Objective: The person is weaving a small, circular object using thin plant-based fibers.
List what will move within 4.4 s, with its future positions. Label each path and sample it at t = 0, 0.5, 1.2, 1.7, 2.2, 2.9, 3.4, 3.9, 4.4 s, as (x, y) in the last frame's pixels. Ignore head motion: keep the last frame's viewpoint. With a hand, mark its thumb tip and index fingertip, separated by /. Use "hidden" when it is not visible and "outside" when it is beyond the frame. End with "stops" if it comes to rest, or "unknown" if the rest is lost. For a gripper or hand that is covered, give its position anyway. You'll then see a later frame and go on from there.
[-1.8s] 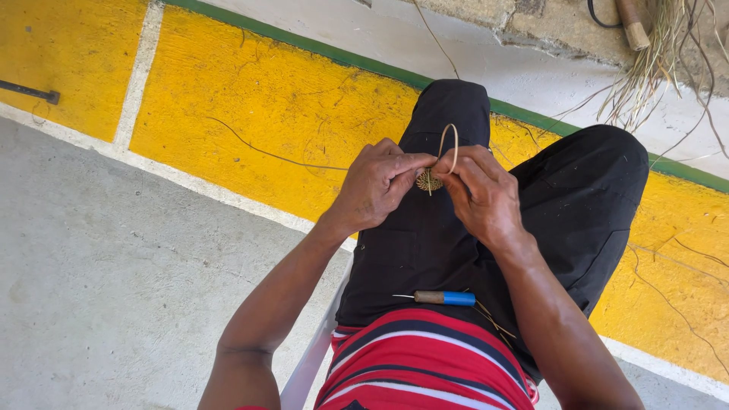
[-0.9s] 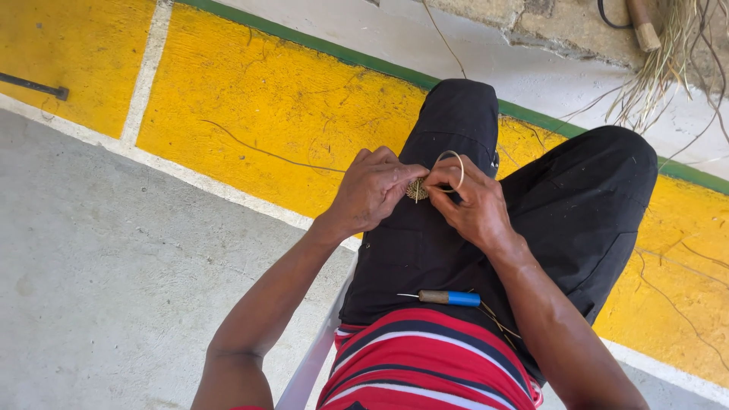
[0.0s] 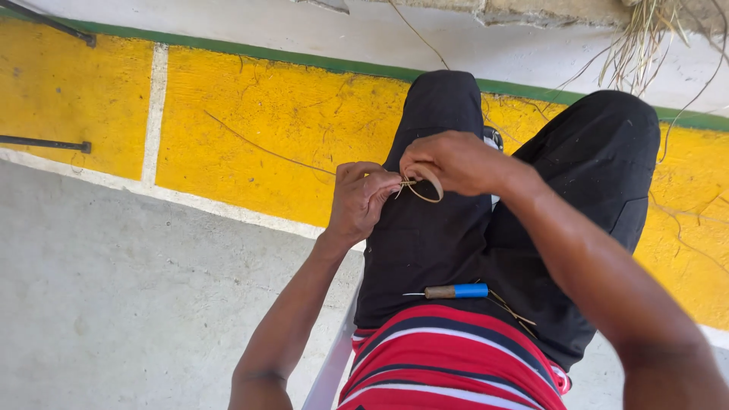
thin plant fiber weaving strand: (434, 196) (433, 211) (391, 152) (407, 167) (405, 155) (421, 146) (428, 173) (425, 199) (443, 201)
right hand: (410, 169)/(407, 165) (410, 172)/(408, 169) (361, 86)/(362, 88) (358, 50)/(360, 48) (435, 196)/(429, 181) (415, 193)/(416, 183) (410, 188)/(411, 178) (406, 197)/(407, 184) (416, 192)/(416, 181)

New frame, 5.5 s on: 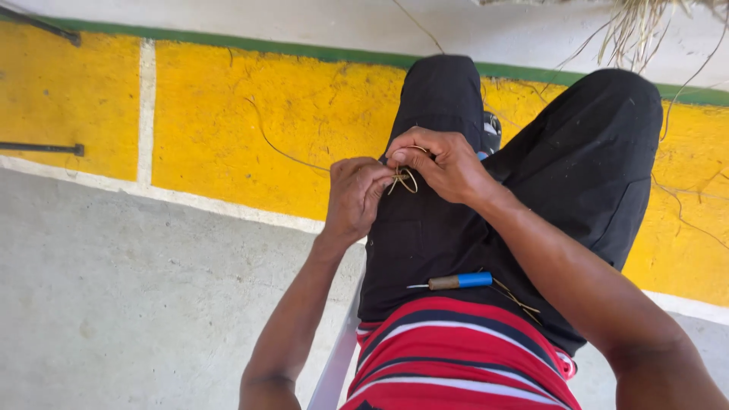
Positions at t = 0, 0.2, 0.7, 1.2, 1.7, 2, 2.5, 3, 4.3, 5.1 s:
thin plant fiber weaving strand: (410, 180) (391, 153) (393, 158) (404, 151) (404, 150) (406, 168) (416, 203) (391, 156) (421, 165) (410, 146)
left hand: (391, 179)/(391, 172) (393, 177)/(392, 173) (386, 174)/(389, 168) (388, 176)/(391, 159) (389, 177)/(393, 161) (390, 178)/(394, 162) (396, 182)/(391, 174) (397, 183)/(397, 178) (367, 182)/(348, 174) (378, 170)/(386, 162)
right hand: (395, 160)/(389, 153) (375, 94)/(375, 102) (406, 147)/(397, 132) (417, 187)/(412, 177) (415, 181)/(411, 170) (408, 185)/(408, 177) (404, 177)/(401, 172) (357, 67)/(362, 69) (410, 181)/(406, 168) (403, 178)/(401, 161)

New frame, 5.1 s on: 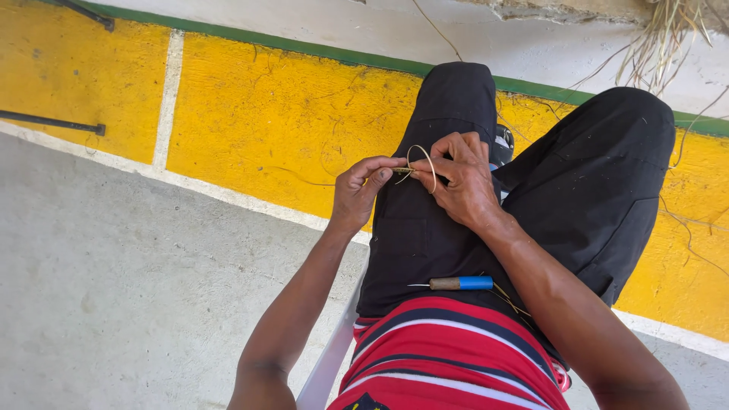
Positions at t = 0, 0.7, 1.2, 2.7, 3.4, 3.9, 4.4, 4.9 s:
thin plant fiber weaving strand: (423, 149) (424, 150) (421, 143) (421, 164) (415, 183) (440, 145) (428, 159) (428, 140)
left hand: (389, 169)/(397, 163) (399, 166)/(406, 159) (398, 165)/(407, 152) (398, 172)/(408, 159) (402, 180)/(414, 173) (400, 168)/(400, 164) (401, 163)/(408, 157) (407, 164)/(412, 154)
right hand: (413, 180)/(413, 163) (428, 145)/(424, 147) (422, 177)/(425, 161) (421, 171)/(419, 162) (412, 139)/(410, 136) (411, 148)/(406, 141) (445, 156)/(438, 151) (431, 175)/(434, 166)

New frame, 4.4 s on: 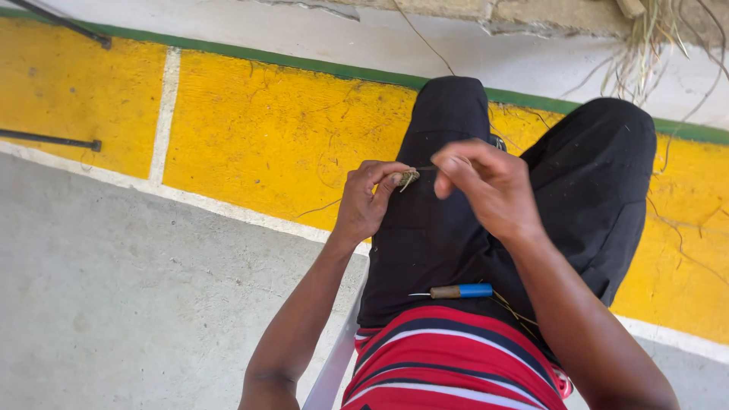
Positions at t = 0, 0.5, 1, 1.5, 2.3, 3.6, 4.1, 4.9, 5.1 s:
small round woven fiber disc: (408, 177) (410, 177) (411, 178) (407, 178) (421, 186) (412, 176) (410, 180) (407, 179) (417, 181)
thin plant fiber weaving strand: (427, 169) (427, 150) (426, 152) (425, 153) (412, 162) (429, 173) (426, 162) (418, 174) (427, 193)
left hand: (401, 173)/(408, 167) (406, 173)/(411, 164) (407, 172)/(413, 163) (408, 176)/(413, 159) (412, 191)/(424, 180) (410, 177)/(416, 168) (409, 175)/(415, 167) (410, 176)/(416, 169) (415, 183)/(421, 173)
right hand: (444, 166)/(437, 161) (430, 184)/(433, 175) (427, 182)/(430, 172) (418, 179)/(421, 172) (417, 121)/(413, 119) (439, 215)/(437, 194) (427, 186)/(429, 174) (424, 186)/(422, 177) (429, 169)/(420, 162)

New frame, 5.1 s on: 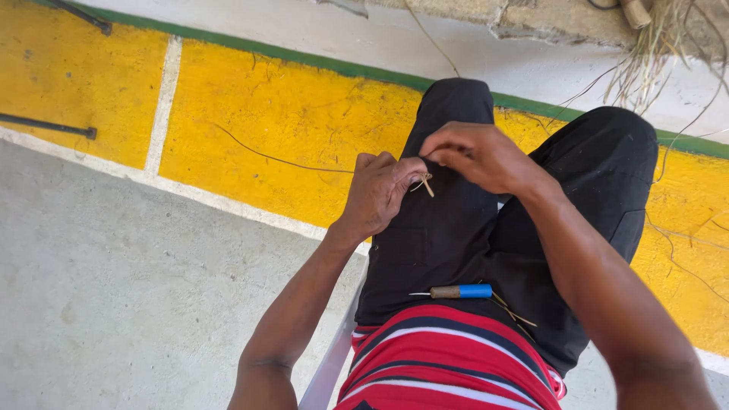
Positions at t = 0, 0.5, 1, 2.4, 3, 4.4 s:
thin plant fiber weaving strand: (429, 189) (431, 201) (432, 198) (430, 169) (424, 139) (434, 156)
left hand: (418, 179)/(425, 169) (417, 185)/(426, 179) (418, 183)/(415, 172) (406, 171)/(407, 164) (413, 176)/(414, 169) (410, 168)/(420, 156)
right hand: (433, 166)/(424, 158) (420, 170)/(417, 166) (423, 179)/(414, 169) (429, 156)/(424, 149) (428, 102)/(426, 105) (426, 177)/(431, 170)

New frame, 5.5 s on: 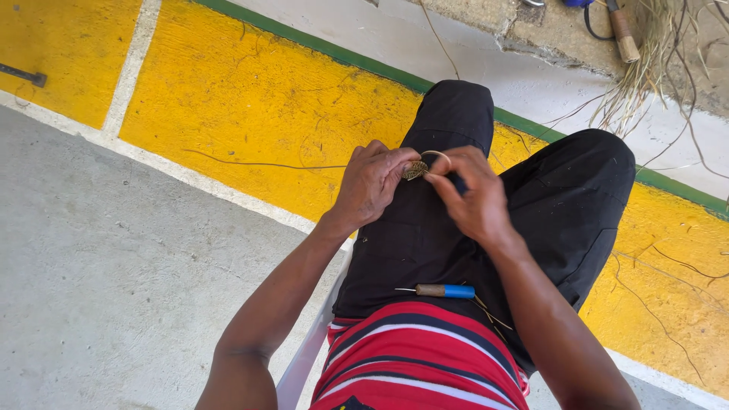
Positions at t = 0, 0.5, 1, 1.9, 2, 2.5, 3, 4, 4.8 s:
small round woven fiber disc: (415, 170) (412, 166) (416, 169) (419, 174) (416, 175) (429, 174) (433, 166) (436, 169) (445, 177)
awl with blue and brown handle: (443, 290) (449, 287) (447, 201) (441, 198) (443, 198) (452, 191) (460, 190) (467, 199) (467, 209)
thin plant fiber weaving strand: (437, 153) (436, 130) (445, 150) (457, 161) (461, 150) (466, 150) (470, 128) (466, 128) (481, 136)
left hand: (406, 166)/(416, 154) (411, 169)/(410, 156) (418, 174)/(417, 157) (420, 175)/(425, 157) (417, 163)/(416, 140) (424, 173)/(419, 167) (426, 165)/(429, 158) (444, 176)/(447, 165) (447, 187)/(450, 174)
right hand: (432, 181)/(439, 173) (450, 293)/(446, 272) (434, 198)/(434, 177) (434, 198)/(430, 178) (438, 198)/(432, 180) (447, 196)/(449, 174) (455, 194)/(457, 167) (460, 206)/(459, 174) (457, 210)/(458, 185)

